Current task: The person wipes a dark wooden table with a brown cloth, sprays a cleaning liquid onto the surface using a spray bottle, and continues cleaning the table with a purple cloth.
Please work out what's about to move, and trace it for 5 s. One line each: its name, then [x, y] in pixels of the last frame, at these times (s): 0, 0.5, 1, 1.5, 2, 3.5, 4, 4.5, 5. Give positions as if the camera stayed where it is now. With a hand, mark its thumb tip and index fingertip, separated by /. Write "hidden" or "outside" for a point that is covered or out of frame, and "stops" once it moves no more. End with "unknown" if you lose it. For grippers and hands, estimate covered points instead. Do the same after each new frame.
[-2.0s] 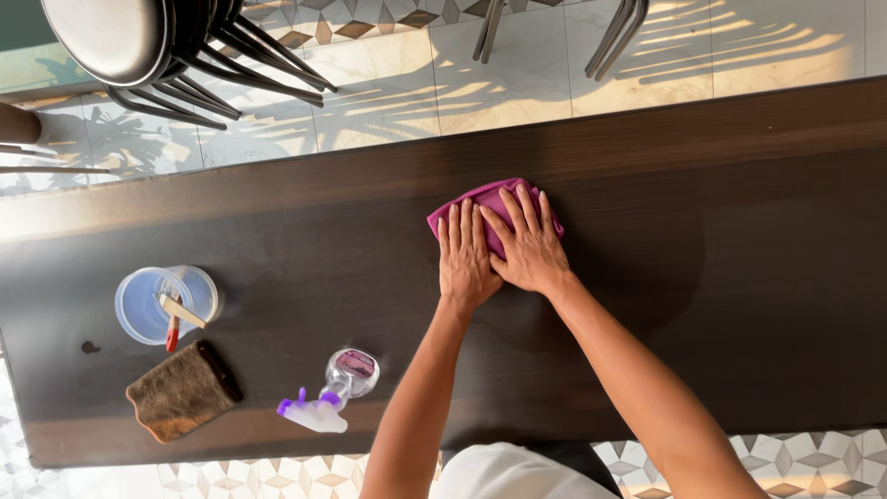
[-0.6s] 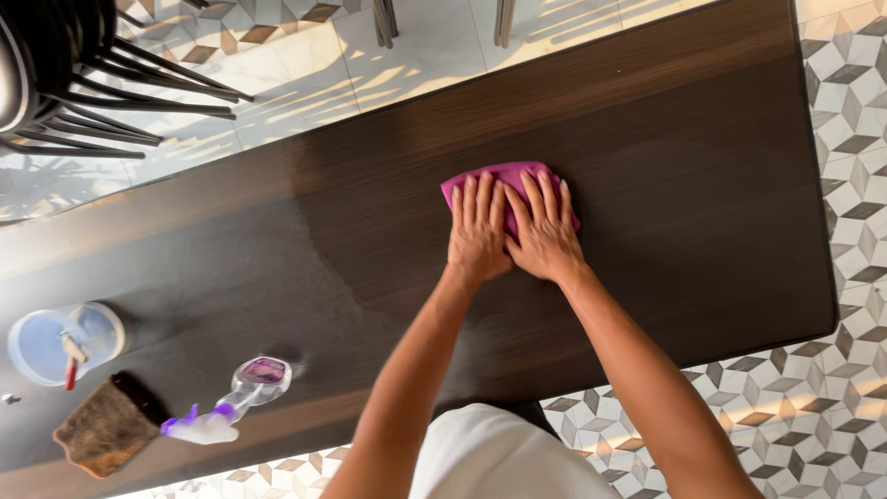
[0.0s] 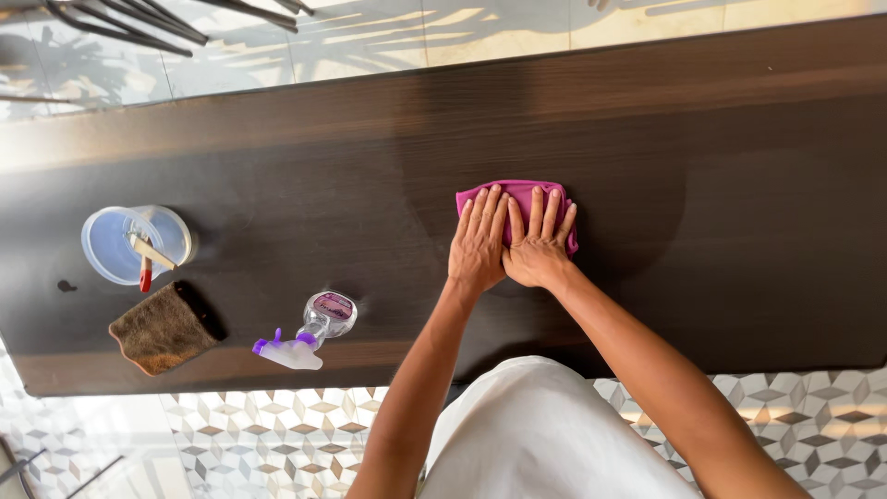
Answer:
purple cloth: [517, 219] [496, 109] [586, 120] [549, 242] [508, 155] [533, 191] [566, 169] [534, 265] [488, 152]
left hand: [506, 240]/[503, 193] [512, 155]/[479, 89] [583, 165]/[582, 95] [538, 271]/[539, 216] [492, 188]/[509, 127] [556, 223]/[507, 170] [581, 218]/[553, 151] [529, 304]/[518, 244] [463, 208]/[480, 121]
right hand: [498, 248]/[515, 197] [502, 152]/[494, 97] [581, 166]/[595, 107] [530, 274]/[548, 224] [467, 183]/[520, 134] [546, 221]/[526, 167] [555, 210]/[565, 154] [520, 293]/[528, 241] [451, 193]/[492, 126]

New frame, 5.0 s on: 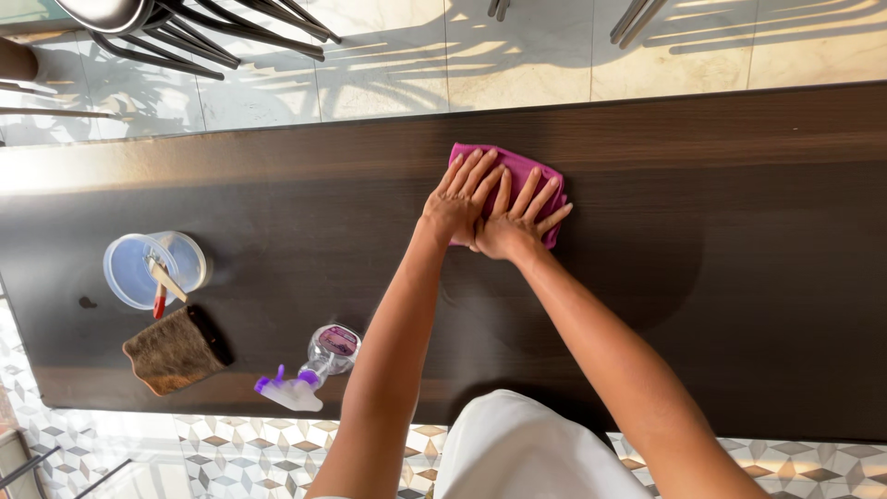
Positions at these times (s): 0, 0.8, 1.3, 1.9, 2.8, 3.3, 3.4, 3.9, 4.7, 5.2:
purple cloth: [506, 195] [537, 290] [544, 222] [594, 176] [504, 266] [495, 175] [502, 153] [589, 185] [503, 280] [482, 204]
left hand: [476, 249]/[500, 164] [536, 341]/[525, 273] [541, 282]/[529, 200] [579, 226]/[584, 156] [498, 293]/[488, 239] [494, 216]/[482, 148] [502, 204]/[487, 132] [589, 239]/[579, 167] [485, 304]/[488, 255] [465, 240]/[473, 180]
right hand: [465, 236]/[512, 170] [530, 331]/[538, 275] [528, 274]/[546, 206] [590, 217]/[596, 160] [498, 298]/[499, 240] [490, 212]/[493, 156] [498, 190]/[501, 137] [578, 228]/[587, 171] [483, 311]/[498, 260] [455, 243]/[485, 186]

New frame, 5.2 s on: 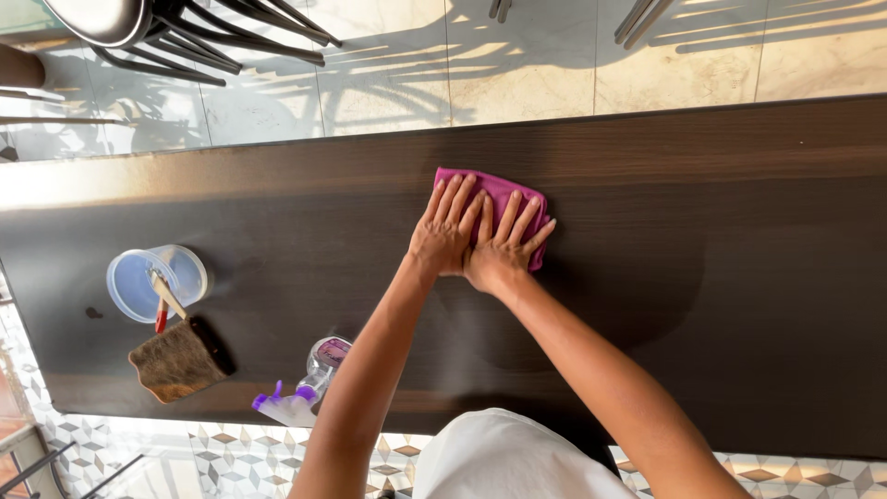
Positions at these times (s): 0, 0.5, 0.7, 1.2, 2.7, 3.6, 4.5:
purple cloth: [489, 219] [564, 152] [618, 187] [605, 303] [525, 303] [639, 187] [501, 253]
left hand: [473, 256]/[479, 194] [565, 211]/[550, 132] [608, 244]/[606, 166] [582, 347]/[595, 283] [522, 350]/[508, 293] [598, 212]/[643, 163] [499, 298]/[481, 241]
right hand: [461, 260]/[492, 200] [556, 197]/[566, 134] [602, 235]/[620, 169] [574, 337]/[604, 280] [527, 340]/[520, 293] [579, 220]/[654, 171] [491, 291]/[491, 240]

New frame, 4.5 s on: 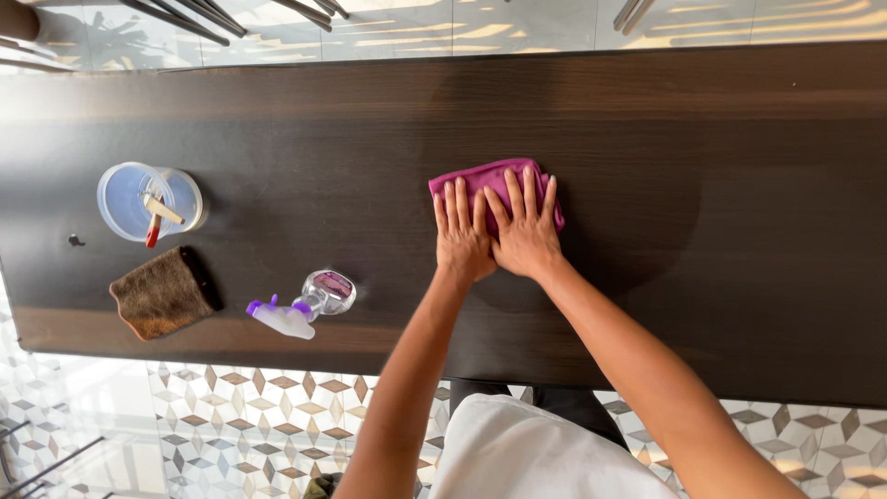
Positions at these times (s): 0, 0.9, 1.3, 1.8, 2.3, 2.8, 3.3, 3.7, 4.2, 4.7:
purple cloth: [496, 201] [584, 218] [587, 136] [597, 143] [544, 258] [482, 179] [535, 118] [606, 172] [545, 265] [500, 199]
left hand: [493, 246]/[478, 188] [585, 291]/[572, 203] [586, 223]/[575, 123] [577, 196]/[586, 125] [525, 300]/[530, 244] [465, 220]/[468, 160] [533, 175]/[522, 97] [589, 231]/[595, 157] [524, 305]/[531, 247] [477, 231]/[492, 175]
right hand: [485, 238]/[488, 187] [570, 266]/[584, 200] [571, 190]/[590, 118] [572, 186]/[603, 125] [522, 293]/[537, 244] [466, 220]/[479, 163] [523, 166]/[536, 100] [584, 222]/[605, 156] [517, 300]/[538, 248] [465, 235]/[502, 181]

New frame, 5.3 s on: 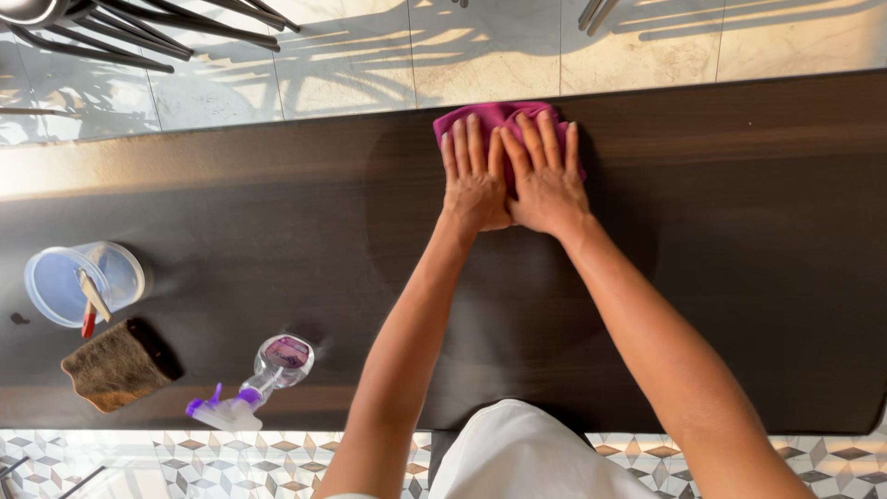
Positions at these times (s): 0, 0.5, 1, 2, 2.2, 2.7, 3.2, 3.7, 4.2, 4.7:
purple cloth: [507, 144] [585, 216] [506, 299] [504, 134] [535, 166] [517, 290] [456, 242] [495, 146] [569, 240] [528, 329]
left hand: [506, 208]/[493, 128] [566, 271]/[571, 201] [481, 329]/[490, 277] [509, 184]/[489, 109] [524, 218]/[521, 151] [497, 312]/[506, 270] [438, 258]/[446, 217] [513, 212]/[478, 135] [555, 293]/[556, 226] [516, 363]/[508, 317]
right hand: [499, 200]/[508, 128] [563, 264]/[582, 200] [479, 327]/[504, 271] [501, 173]/[511, 106] [523, 216]/[536, 151] [497, 318]/[523, 266] [427, 288]/[458, 220] [503, 200]/[495, 134] [554, 283]/[573, 221] [506, 356]/[524, 303]

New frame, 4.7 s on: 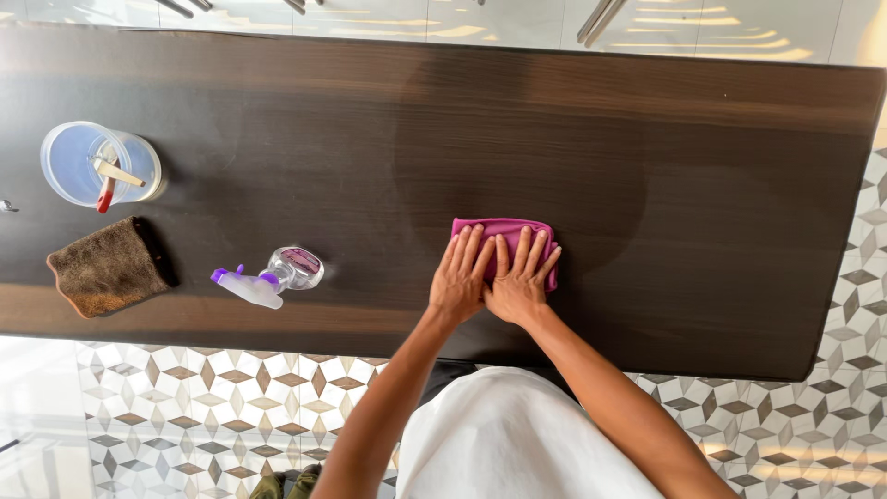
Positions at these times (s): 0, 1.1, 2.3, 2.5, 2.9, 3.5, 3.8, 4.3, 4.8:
purple cloth: [504, 254] [558, 167] [558, 136] [569, 161] [567, 226] [487, 177] [510, 131] [555, 227] [497, 170]
left hand: [490, 284]/[490, 233] [548, 212]/[548, 146] [556, 183]/[546, 110] [564, 210]/[561, 137] [551, 269]/[556, 203] [476, 221]/[474, 155] [506, 186]/[499, 113] [540, 266]/[542, 204] [493, 223]/[487, 151]
right hand: [480, 285]/[502, 234] [543, 213]/[559, 152] [550, 178]/[559, 120] [561, 206]/[572, 146] [552, 263]/[567, 207] [477, 218]/[485, 157] [501, 176]/[513, 118] [530, 263]/[553, 208] [484, 213]/[498, 154]

